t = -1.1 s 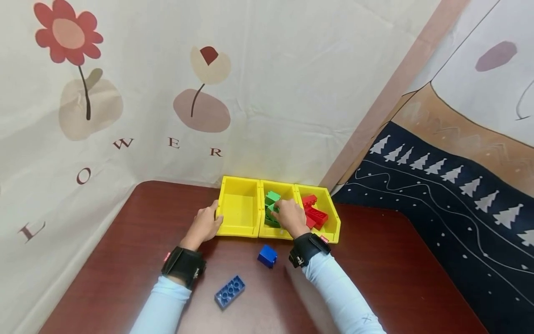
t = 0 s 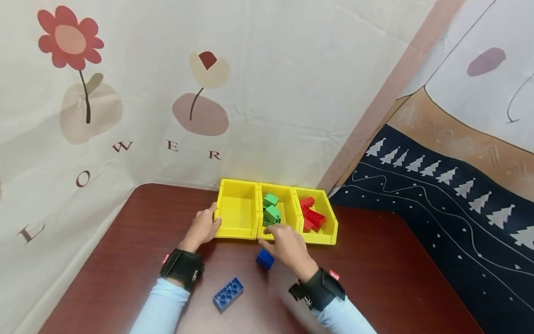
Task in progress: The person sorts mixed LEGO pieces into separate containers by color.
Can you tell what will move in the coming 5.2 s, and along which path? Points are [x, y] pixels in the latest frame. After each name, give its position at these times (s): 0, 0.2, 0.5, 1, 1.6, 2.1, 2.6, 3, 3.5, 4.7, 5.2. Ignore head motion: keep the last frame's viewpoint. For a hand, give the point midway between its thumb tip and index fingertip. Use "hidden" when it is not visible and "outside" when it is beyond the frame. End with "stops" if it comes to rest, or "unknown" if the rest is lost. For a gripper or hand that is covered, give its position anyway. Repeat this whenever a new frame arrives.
small square blue LEGO brick: [264, 259] [264, 256] [265, 256] [263, 256] [237, 207] [233, 214] stops
long dark blue LEGO brick: [228, 294] [228, 294] [228, 294] [228, 294] [228, 294] [228, 294] [228, 294] [228, 294] [225, 297] [239, 207] [234, 203]
right hand: [263, 240] [264, 260] [266, 262] [262, 260] [237, 210] [234, 214] [233, 218] [225, 253] [231, 297] [240, 212] [237, 208]

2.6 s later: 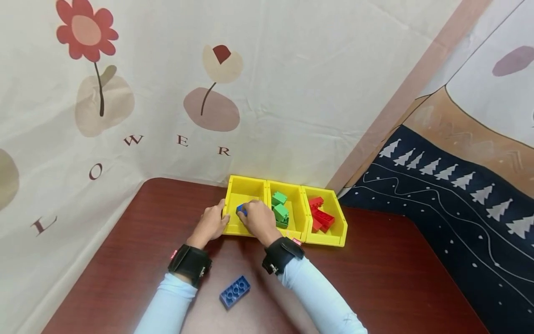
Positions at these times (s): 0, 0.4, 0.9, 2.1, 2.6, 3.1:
long dark blue LEGO brick: [234, 292] [234, 292] [231, 295] [248, 205] [243, 201] [241, 204]
right hand: [241, 216] [232, 250] [238, 295] [248, 210] [245, 206] [244, 210]

